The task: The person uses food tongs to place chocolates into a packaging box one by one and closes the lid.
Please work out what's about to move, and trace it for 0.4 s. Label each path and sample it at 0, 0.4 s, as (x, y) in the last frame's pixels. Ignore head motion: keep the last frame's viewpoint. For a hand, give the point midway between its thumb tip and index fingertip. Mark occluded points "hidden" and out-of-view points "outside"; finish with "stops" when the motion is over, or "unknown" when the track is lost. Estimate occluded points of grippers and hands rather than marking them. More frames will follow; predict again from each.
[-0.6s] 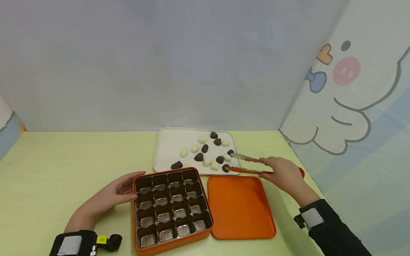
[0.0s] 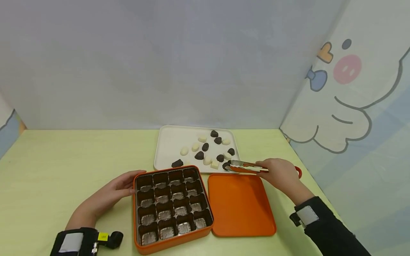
metal food tongs with red handle: (258, 168) (246, 160)
dark chocolate: (226, 166) (211, 157)
right hand: (246, 166) (236, 159)

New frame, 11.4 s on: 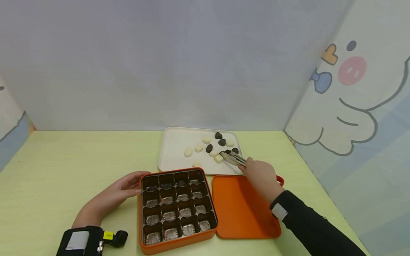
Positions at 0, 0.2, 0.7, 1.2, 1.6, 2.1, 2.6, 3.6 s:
metal food tongs with red handle: (243, 164) (247, 166) (239, 167) (230, 177) (232, 175) (244, 174) (239, 171) (229, 167)
dark chocolate: (227, 153) (227, 155) (211, 157) (199, 171) (196, 180) stops
square white chocolate: (218, 159) (218, 159) (218, 159) (218, 159) (218, 159) (218, 159) (216, 162) (202, 158)
right hand: (237, 166) (241, 168) (236, 170) (229, 177) (229, 175) (238, 175) (234, 173) (226, 170)

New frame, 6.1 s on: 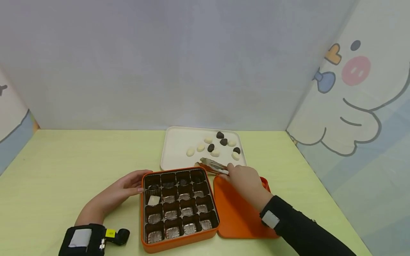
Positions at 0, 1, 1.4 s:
metal food tongs with red handle: (224, 171) (245, 166) (233, 164)
white chocolate: (199, 164) (223, 158) (205, 155)
right hand: (221, 171) (239, 169) (230, 168)

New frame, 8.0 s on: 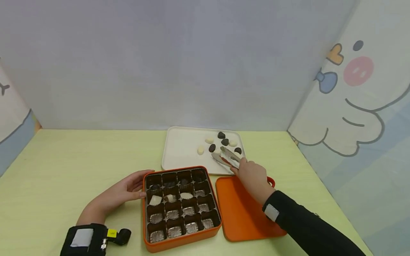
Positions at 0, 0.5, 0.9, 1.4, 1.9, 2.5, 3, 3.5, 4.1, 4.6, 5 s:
metal food tongs with red handle: (237, 164) (236, 164) (242, 168) (235, 179) (232, 183) (259, 173) (255, 172) (249, 165) (236, 171) (238, 172) (237, 167)
oval white chocolate: (217, 152) (217, 154) (219, 160) (206, 175) (202, 181) (201, 192) stops
oval white chocolate: (237, 155) (237, 155) (237, 155) (237, 155) (237, 155) (237, 155) (237, 155) (230, 154) (209, 160) (210, 163) (212, 159)
right hand: (230, 167) (231, 167) (237, 171) (233, 179) (230, 182) (250, 175) (247, 174) (242, 168) (229, 172) (232, 174) (231, 169)

